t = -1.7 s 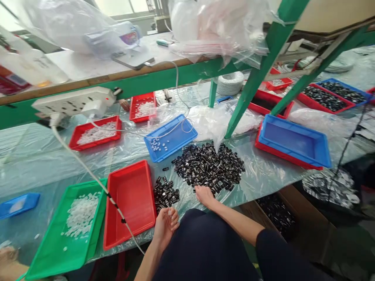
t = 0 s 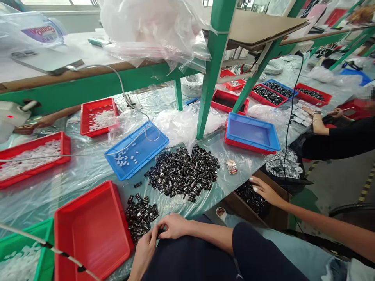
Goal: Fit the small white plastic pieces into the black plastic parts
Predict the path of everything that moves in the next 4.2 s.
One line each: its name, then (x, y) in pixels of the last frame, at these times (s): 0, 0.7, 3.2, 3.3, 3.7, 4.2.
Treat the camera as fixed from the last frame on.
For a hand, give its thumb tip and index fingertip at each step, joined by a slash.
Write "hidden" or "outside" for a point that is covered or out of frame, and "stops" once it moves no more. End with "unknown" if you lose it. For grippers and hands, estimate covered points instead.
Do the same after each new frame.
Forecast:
black plastic part: (161, 231) (162, 230) (157, 238) (156, 240) (155, 242) (157, 235)
left hand: (159, 229)/(162, 231) (162, 232)/(159, 245) unknown
right hand: (162, 237)/(155, 233) (163, 244)/(157, 235) (158, 238)/(156, 239) (158, 238)/(157, 241) (158, 237)/(157, 241) (159, 236)/(156, 236)

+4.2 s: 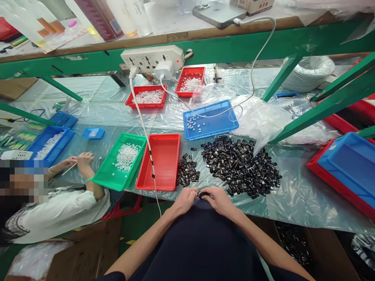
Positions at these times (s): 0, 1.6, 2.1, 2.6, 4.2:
handful of small white plastic pieces: hidden hidden (195, 199) (187, 191) hidden
black plastic part: hidden (199, 171) (198, 172) hidden (207, 194)
left hand: (195, 193)/(193, 199) (199, 194)/(194, 201) (197, 193)/(195, 199) (189, 183)/(188, 189) (203, 191)/(200, 199)
right hand: (203, 196)/(200, 194) (199, 175)/(199, 174) (198, 175)/(197, 173) unknown

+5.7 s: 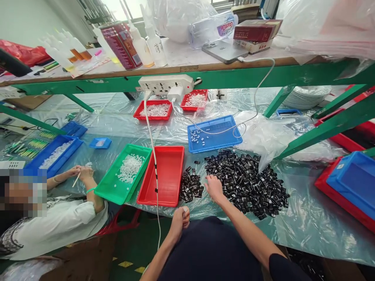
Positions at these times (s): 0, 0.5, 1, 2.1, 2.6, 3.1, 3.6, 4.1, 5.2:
handful of small white plastic pieces: (185, 214) (188, 217) (190, 218) hidden hidden hidden hidden hidden (197, 219)
black plastic part: hidden hidden hidden (210, 208) (205, 200) (204, 193) (210, 211) (212, 206) (206, 207)
left hand: (186, 208)/(185, 216) (191, 210)/(191, 218) (193, 212)/(193, 219) (206, 205)/(204, 218) (202, 202)/(205, 205) (208, 200)/(208, 203) (208, 219)/(208, 215) (202, 208)/(207, 213) (201, 215)/(202, 216)
right hand: (204, 184)/(204, 179) (217, 181)/(215, 180) (212, 180)/(209, 181) (205, 208)/(203, 202) (208, 198)/(204, 194) (207, 194)/(201, 190) (211, 215)/(209, 211) (216, 208)/(210, 203) (210, 209)/(205, 204)

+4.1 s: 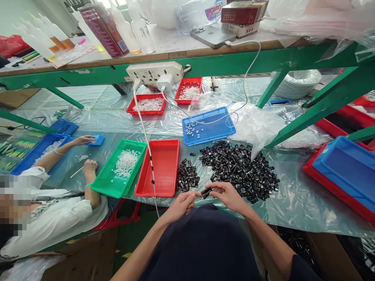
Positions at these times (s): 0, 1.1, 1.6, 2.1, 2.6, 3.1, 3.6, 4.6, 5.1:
black plastic part: (206, 192) (200, 193) (199, 193) (197, 194) (193, 179) hidden hidden hidden hidden
black plastic part: hidden hidden hidden hidden hidden hidden (211, 180) (198, 196) (199, 189)
left hand: (196, 194)/(202, 199) (196, 201)/(197, 202) (197, 200)/(196, 202) (195, 202)/(193, 204) (191, 207)/(190, 205) (192, 195)/(192, 201) (193, 191)/(192, 203) (195, 191)/(195, 204) (197, 191)/(199, 202)
right hand: (209, 193)/(204, 189) (204, 195)/(199, 191) (202, 194)/(197, 191) (200, 195)/(198, 192) (192, 182)/(193, 173) (217, 183)/(211, 174) (213, 183)/(209, 179) (197, 198)/(193, 198) (198, 191)/(192, 191)

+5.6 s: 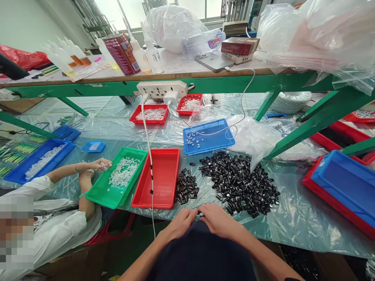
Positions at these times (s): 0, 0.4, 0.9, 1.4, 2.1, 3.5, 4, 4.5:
handful of small white plastic pieces: hidden hidden hidden hidden hidden (194, 218) (184, 214) (184, 219)
black plastic part: (199, 212) (196, 216) (196, 218) (201, 215) (199, 217) (202, 212) (198, 208) (193, 192)
left hand: (197, 209)/(190, 222) (195, 218)/(191, 227) (194, 216)/(195, 227) unknown
right hand: (202, 218)/(199, 217) (203, 221)/(199, 221) (200, 223)/(199, 222) (201, 219)/(199, 219) (195, 224)/(200, 222) (198, 216)/(200, 219) (196, 205)/(198, 214) (190, 195)/(192, 189)

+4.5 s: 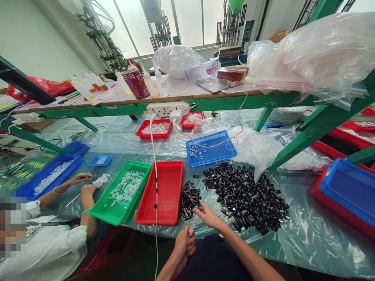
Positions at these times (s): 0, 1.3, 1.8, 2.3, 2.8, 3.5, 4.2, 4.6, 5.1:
handful of small white plastic pieces: (190, 235) (195, 237) hidden hidden hidden (192, 239) (193, 234) (195, 231) (200, 233)
black plastic part: hidden (204, 230) (204, 234) (204, 234) (223, 227) hidden hidden hidden hidden
black plastic part: hidden hidden hidden hidden hidden hidden (214, 206) (207, 220) (205, 226)
left hand: (192, 223)/(191, 235) (201, 222)/(199, 238) unknown
right hand: (195, 209)/(197, 202) (205, 232)/(199, 230) (204, 236)/(201, 235) (204, 235)/(202, 235) (223, 224)/(223, 227) (220, 218)/(219, 215) (217, 205)/(218, 206) (209, 219)/(211, 219) (207, 224)/(209, 223)

